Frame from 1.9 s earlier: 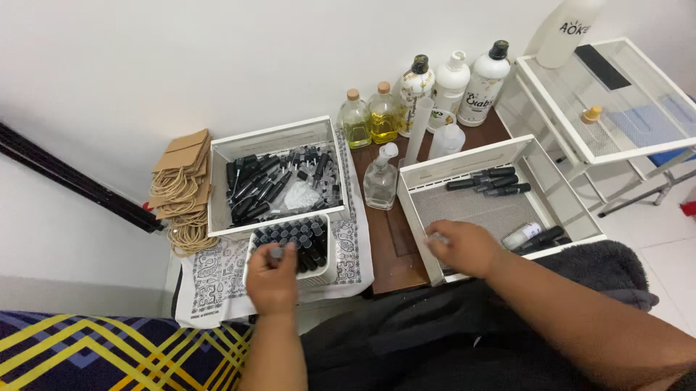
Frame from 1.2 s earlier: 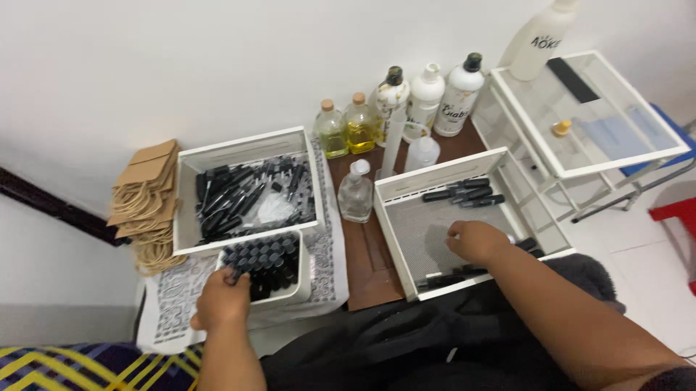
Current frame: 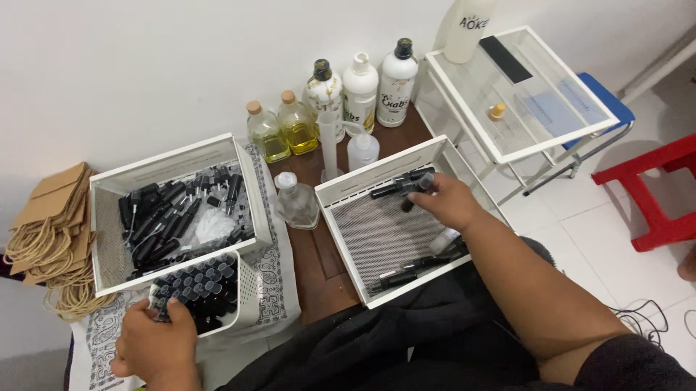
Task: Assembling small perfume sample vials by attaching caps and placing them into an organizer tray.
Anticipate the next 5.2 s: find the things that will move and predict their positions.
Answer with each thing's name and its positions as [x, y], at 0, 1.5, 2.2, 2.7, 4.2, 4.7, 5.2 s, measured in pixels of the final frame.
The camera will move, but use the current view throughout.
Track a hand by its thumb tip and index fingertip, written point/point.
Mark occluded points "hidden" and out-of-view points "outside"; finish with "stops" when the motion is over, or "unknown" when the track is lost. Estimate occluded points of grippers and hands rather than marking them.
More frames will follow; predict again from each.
black sample vial with clear cap: [416, 193] [297, 337] [262, 343] [265, 338] [267, 325] [265, 323] [273, 321]
crumpled white tissue: hidden [430, 218] [330, 308] [313, 306] [301, 325] [293, 329] [304, 326]
left hand: [173, 303]/[150, 304] [322, 329]/[320, 333] [295, 329]/[289, 314] [305, 329]/[291, 317] [292, 312]/[294, 316] [291, 309]/[290, 317] [304, 315]/[300, 320]
right hand: [412, 196]/[417, 194] [415, 183]/[414, 200] [308, 287]/[312, 294] [305, 313]/[301, 292] [301, 321]/[294, 317] [300, 331]/[294, 326] [308, 326]/[308, 322]

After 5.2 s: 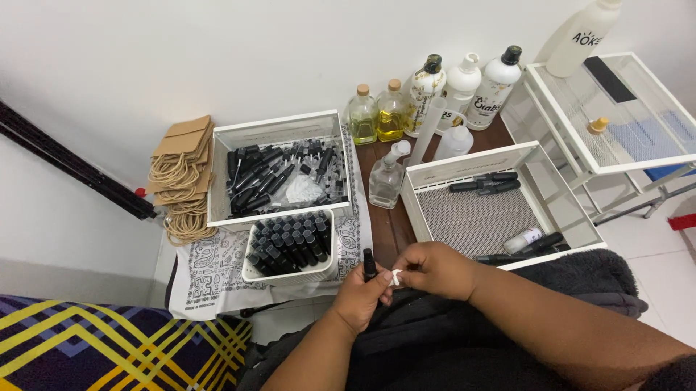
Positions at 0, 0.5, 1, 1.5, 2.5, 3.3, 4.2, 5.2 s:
black sample vial with clear cap: [370, 267] [369, 273] [363, 265] [365, 269] [374, 273] [361, 264] [383, 262] [380, 275]
crumpled white tissue: [395, 278] [387, 272] [388, 273] [384, 273] [395, 271] [415, 239] [417, 250] hidden
small clear vial cap: hidden hidden hidden hidden [387, 270] [376, 258] [397, 252] [379, 251]
left hand: [389, 272]/[384, 277] [383, 260]/[373, 271] [382, 268]/[380, 273] [379, 261]/[376, 272] [394, 273]/[386, 274] [371, 256]/[371, 254] [391, 270]/[394, 269] [375, 256]/[386, 257]
right hand: [399, 278]/[398, 276] [395, 282]/[387, 267] [390, 276]/[388, 280] [395, 281]/[386, 272] [394, 271]/[401, 275] [422, 236]/[434, 236] [403, 251]/[396, 238] [386, 290]/[379, 240]

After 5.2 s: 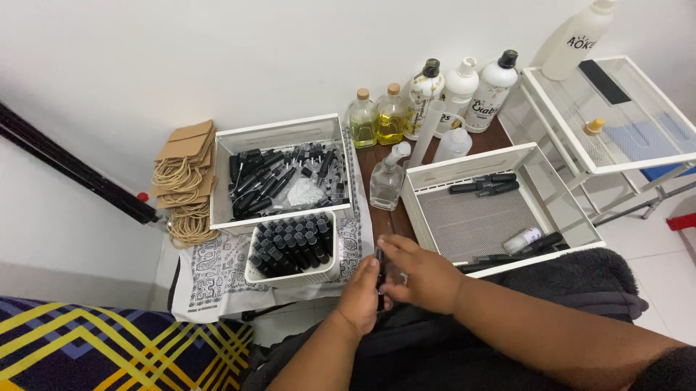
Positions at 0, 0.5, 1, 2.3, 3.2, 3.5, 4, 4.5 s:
black sample vial with clear cap: [381, 277] [384, 286] [358, 264] [283, 254] [290, 239] hidden hidden hidden
black sample vial with clear cap: [498, 189] [498, 189] [498, 189] [498, 184] [490, 187] [443, 275] [442, 324] [437, 316]
crumpled white tissue: hidden hidden [413, 270] [502, 196] hidden hidden hidden [433, 319]
small clear vial cap: [380, 253] [379, 258] [342, 241] hidden hidden hidden hidden hidden
small clear vial cap: hidden hidden hidden hidden hidden [419, 276] [412, 288] [403, 279]
left hand: [376, 258]/[387, 259] [379, 259]/[394, 255] [341, 247]/[351, 243] [294, 256]/[279, 252] [302, 237]/[284, 226] [430, 303]/[422, 274] [409, 301]/[422, 309] [403, 292]/[411, 282]
right hand: [387, 291]/[379, 242] [392, 315]/[367, 271] [397, 295]/[383, 242] [497, 200]/[498, 191] [473, 205]/[469, 201] [423, 297]/[426, 289] [434, 296]/[432, 307] [438, 325]/[430, 316]

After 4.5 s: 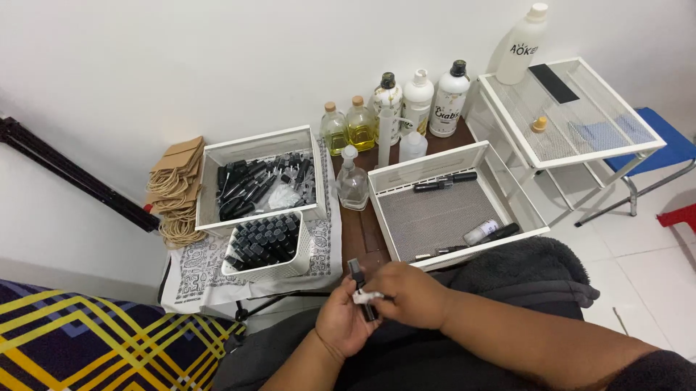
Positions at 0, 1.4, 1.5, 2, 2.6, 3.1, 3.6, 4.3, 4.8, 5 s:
black sample vial with clear cap: [362, 290] [347, 286] [343, 285] [325, 277] [325, 268] [307, 277] [306, 265] stops
crumpled white tissue: [367, 296] [349, 288] [343, 292] [366, 251] [387, 225] [405, 203] [365, 286] [350, 263] stops
small clear vial cap: [355, 267] [356, 264] [351, 263] [339, 257] hidden hidden [341, 270] [345, 269] [343, 264] [345, 263]
left hand: [354, 279]/[363, 270] [351, 273]/[361, 274] [341, 270]/[362, 272] [340, 265]/[347, 267] [359, 275]/[370, 259] [340, 276]/[339, 285] [350, 278]/[340, 267] [351, 273]/[345, 265] stops
right hand: [371, 302]/[364, 293] [358, 292]/[363, 291] [352, 295]/[354, 294] [376, 248]/[369, 242] [345, 268]/[367, 280] [404, 165]/[402, 183] [343, 259]/[340, 272] [349, 266]/[340, 261] stops

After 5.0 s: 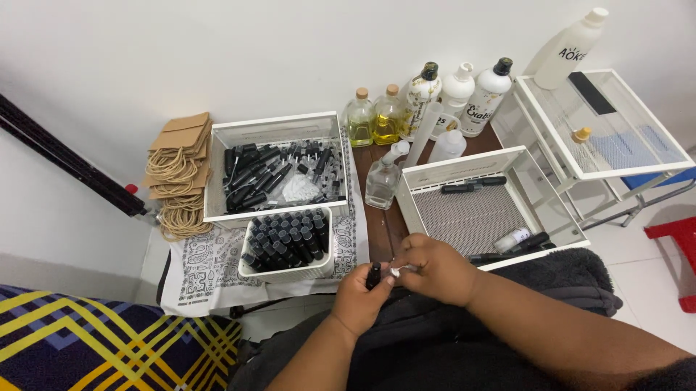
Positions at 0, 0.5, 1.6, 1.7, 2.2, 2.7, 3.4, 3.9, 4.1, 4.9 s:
left hand: [391, 278]/[388, 267] [394, 279]/[391, 272] [390, 279]/[391, 276] [386, 275]/[388, 274] [383, 275]/[382, 274] [394, 290]/[390, 285] [393, 283]/[392, 271] [381, 269]/[382, 262] [379, 271]/[383, 262] [383, 281]/[390, 268]
right hand: [398, 278]/[387, 267] [397, 272]/[395, 262] [398, 277]/[398, 274] [395, 275]/[398, 274] [398, 276]/[388, 270] [402, 291]/[402, 283] [400, 279]/[400, 278] [403, 263]/[403, 264] [407, 259]/[407, 259] [403, 261]/[407, 257]

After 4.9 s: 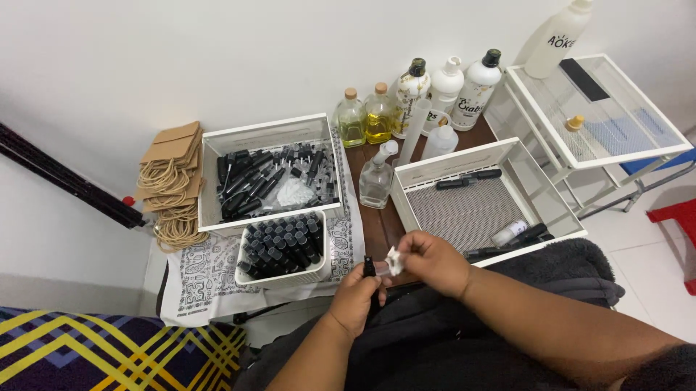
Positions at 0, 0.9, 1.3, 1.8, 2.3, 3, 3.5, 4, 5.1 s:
black sample vial with clear cap: [371, 280] [373, 289] [378, 290] [377, 297] [380, 294] [328, 255] [280, 248] [299, 245] [301, 236]
crumpled white tissue: [395, 261] [403, 267] [408, 261] [400, 275] hidden hidden [431, 239] [477, 195] hidden
small clear vial cap: [381, 267] [385, 271] [385, 263] [381, 276] [373, 267] [307, 239] [280, 243] [301, 239] [300, 231]
black sample vial with clear cap: hidden [485, 252] [485, 252] [485, 252] [485, 252] [485, 252] [485, 252] [485, 252] [476, 231]
left hand: [379, 281]/[386, 267] [371, 265]/[385, 276] [377, 269]/[389, 281] [375, 273]/[389, 288] [372, 269]/[396, 277] [322, 249]/[323, 240] [291, 242]/[281, 246] [310, 242]/[299, 234] [312, 233]/[300, 225]
right hand: [398, 259]/[401, 256] [386, 278]/[389, 270] [391, 266]/[394, 257] [384, 282]/[376, 269] [387, 331]/[373, 256] [397, 280]/[394, 242] [418, 243]/[417, 233] [466, 196]/[469, 195] [478, 245]/[477, 239]

